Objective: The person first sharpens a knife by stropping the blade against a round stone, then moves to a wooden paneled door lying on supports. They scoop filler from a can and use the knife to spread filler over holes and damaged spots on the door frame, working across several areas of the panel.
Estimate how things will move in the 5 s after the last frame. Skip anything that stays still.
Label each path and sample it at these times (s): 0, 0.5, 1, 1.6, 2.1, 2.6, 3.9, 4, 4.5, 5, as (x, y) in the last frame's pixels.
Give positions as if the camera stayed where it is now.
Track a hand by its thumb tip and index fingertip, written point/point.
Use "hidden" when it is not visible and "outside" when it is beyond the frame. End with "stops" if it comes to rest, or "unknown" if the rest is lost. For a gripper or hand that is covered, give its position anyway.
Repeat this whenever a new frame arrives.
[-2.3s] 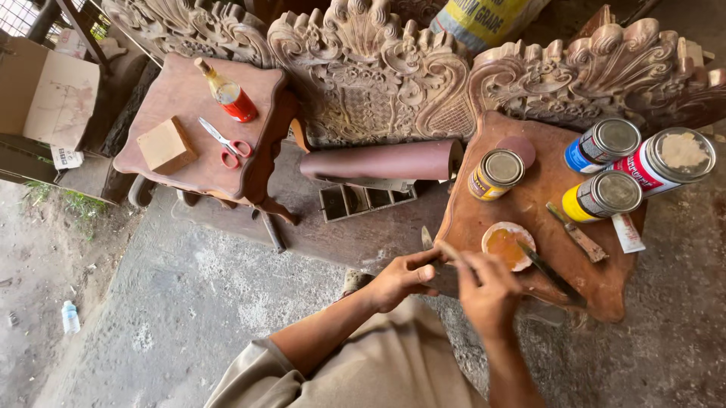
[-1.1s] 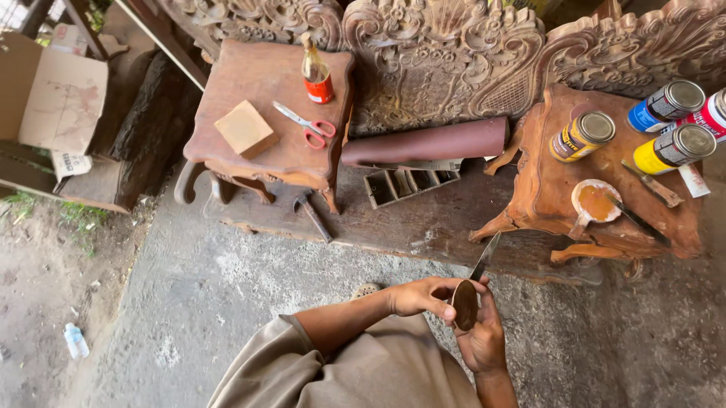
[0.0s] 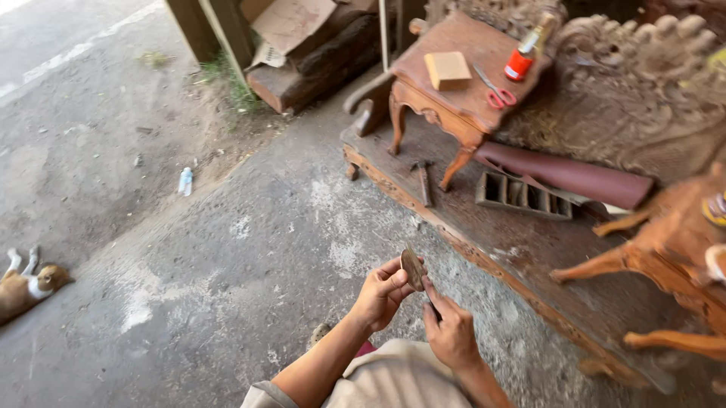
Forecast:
round flat sharpening stone: (412, 270) (356, 268) (354, 271) (344, 267) (337, 273) (313, 263) (303, 265) (329, 277) (213, 339) outside
pointed knife with black handle: (427, 295) (376, 292) (370, 290) (355, 273) (342, 269) (329, 276) (338, 288) (335, 277) (245, 334) outside
left hand: (401, 271)/(414, 257) (345, 269)/(359, 255) (336, 273)/(349, 259) (329, 270)/(339, 253) (316, 275)/(336, 258) (304, 270)/(314, 251) (309, 270)/(318, 254) (313, 281)/(318, 265) (208, 349)/(214, 326) outside
right hand: (426, 307)/(426, 277) (385, 309)/(382, 289) (380, 308)/(379, 269) (376, 296)/(359, 264) (368, 289)/(346, 262) (359, 294)/(332, 268) (369, 299)/(338, 278) (362, 295)/(333, 275) (280, 330)/(241, 325) outside

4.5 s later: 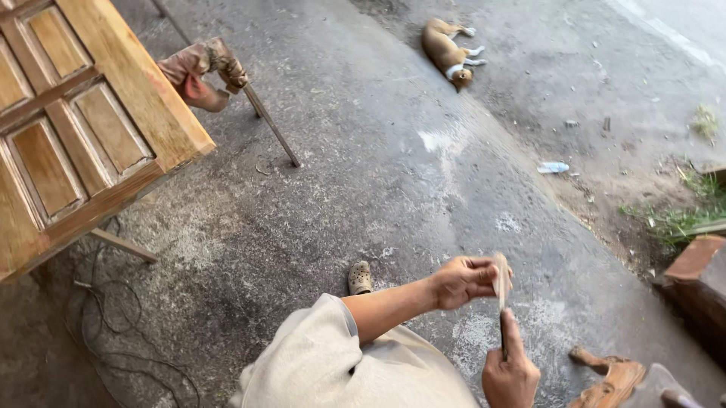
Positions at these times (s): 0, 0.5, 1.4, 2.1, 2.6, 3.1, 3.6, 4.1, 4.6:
round flat sharpening stone: (500, 275) (388, 147) (316, 49) (225, 7) outside outside outside outside outside
pointed knife with black handle: (503, 306) (408, 177) (340, 60) (256, 19) outside outside outside outside outside
left hand: (495, 273)/(510, 275) (378, 149)/(394, 140) (313, 47)/(319, 46) (220, 5)/(225, 3) outside outside outside outside outside
right hand: (505, 343)/(515, 306) (425, 210)/(411, 172) (371, 79)/(343, 52) (285, 26)/(253, 6) outside outside outside outside outside

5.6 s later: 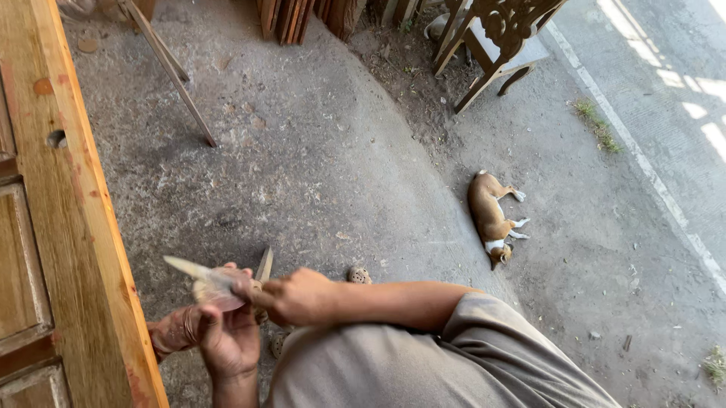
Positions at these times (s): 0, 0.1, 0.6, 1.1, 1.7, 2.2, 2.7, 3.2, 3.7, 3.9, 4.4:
round flat sharpening stone: (220, 290) (217, 292) (221, 293) (227, 295) (216, 296) (217, 294) (202, 296) (202, 298) (218, 299) (212, 297) (208, 301)
pointed knife with black handle: (227, 281) (224, 281) (228, 273) (231, 277) (220, 285) (212, 282) (222, 298) (212, 294) (211, 289) (209, 291) (216, 294)
left hand: (196, 310)/(214, 270) (194, 313)/(213, 271) (195, 310)/(216, 271) (198, 313)/(220, 275) (196, 320)/(212, 277) (195, 315)/(211, 276) (183, 315)/(204, 279) (187, 316)/(208, 280) (189, 317)/(207, 284) (179, 318)/(206, 281) (189, 317)/(208, 283)
right hand: (269, 315)/(236, 288) (271, 318)/(236, 287) (267, 322)/(238, 284) (263, 317)/(234, 288) (269, 316)/(226, 290) (262, 311)/(213, 285) (269, 320)/(225, 288) (263, 312)/(222, 283) (263, 314)/(222, 288) stops

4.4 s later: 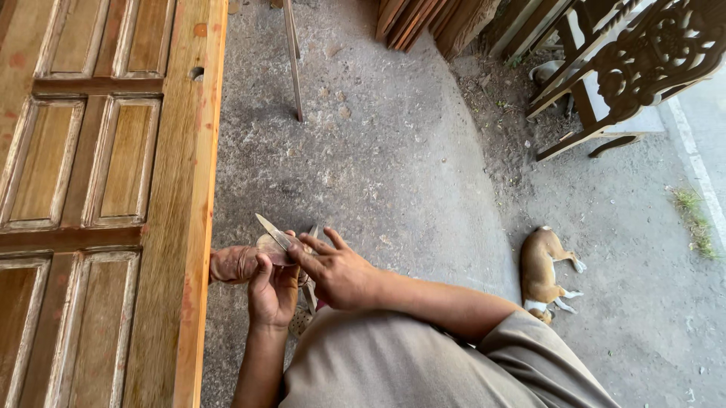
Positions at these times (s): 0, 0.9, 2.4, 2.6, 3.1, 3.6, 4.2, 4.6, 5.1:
round flat sharpening stone: (278, 249) (286, 253) (300, 244) (295, 241) (303, 243) (296, 249) (289, 255) (275, 249) (295, 246)
pointed knife with black handle: (288, 246) (289, 240) (345, 255) (354, 241) (349, 246) (349, 265) (341, 273) (355, 258) (339, 264)
left hand: (261, 257)/(281, 234) (269, 256)/(290, 239) (286, 257)/(294, 226) (281, 257)/(284, 218) (290, 259)/(296, 220) (286, 265)/(291, 225) (290, 276)/(297, 233) (269, 264)/(269, 229) (288, 265)/(289, 224)
right hand: (317, 291)/(290, 243) (314, 303)/(290, 246) (357, 270)/(348, 266) (363, 253)/(358, 256) (358, 250)/(347, 256) (359, 271)/(356, 270) (361, 285)/(350, 279) (370, 269)/(366, 271) (355, 275)/(357, 275)

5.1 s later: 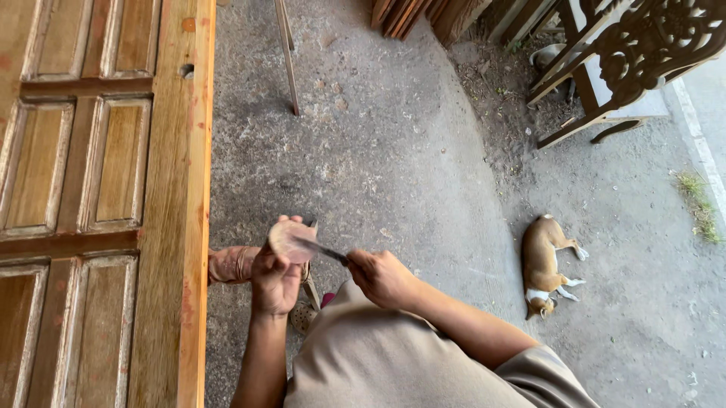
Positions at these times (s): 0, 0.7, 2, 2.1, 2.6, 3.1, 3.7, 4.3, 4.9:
pointed knife with black handle: (337, 257) (346, 252) (337, 246) (324, 247) (321, 252) (320, 259) (322, 247) (333, 245) (322, 254)
left hand: (285, 260)/(285, 219) (278, 264)/(272, 224) (291, 264)/(284, 219) (291, 262)/(285, 217) (278, 261)/(280, 225) (282, 265)/(285, 221) (289, 259)/(289, 219) (267, 257)/(257, 221) (271, 259)/(285, 219)
right hand: (353, 268)/(355, 267) (357, 251)/(350, 247) (347, 254)/(336, 232) (340, 264)/(324, 248) (338, 270)/(318, 252) (338, 277)/(320, 257) (339, 267)/(322, 252) (351, 263)/(336, 241) (336, 274)/(319, 252)

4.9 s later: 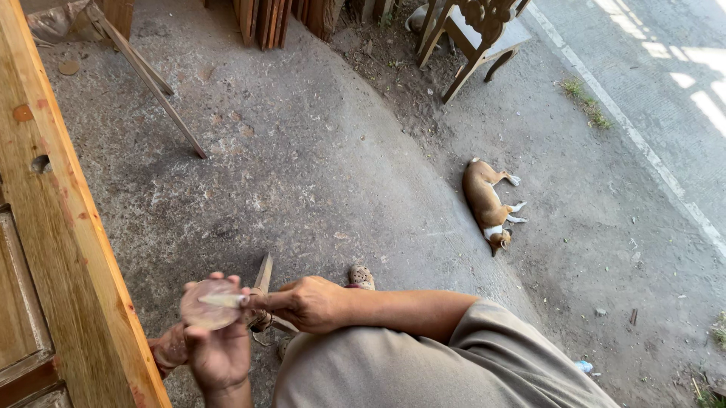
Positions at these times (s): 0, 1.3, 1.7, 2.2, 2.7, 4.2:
round flat sharpening stone: (211, 305) (230, 296) (230, 292) (218, 293) (215, 292) (204, 297)
pointed knife with black handle: (248, 301) (251, 289) (251, 284) (250, 299) (241, 296) (252, 301)
left hand: (192, 333)/(197, 284) (198, 320)/(215, 277) (202, 311)/(221, 275) (194, 308)/(215, 277) (191, 310)/(208, 278) (204, 312)/(212, 277)
right hand: (271, 315)/(244, 302) (282, 319)/(243, 291) (283, 315)/(244, 287) (281, 319)/(241, 296) stops

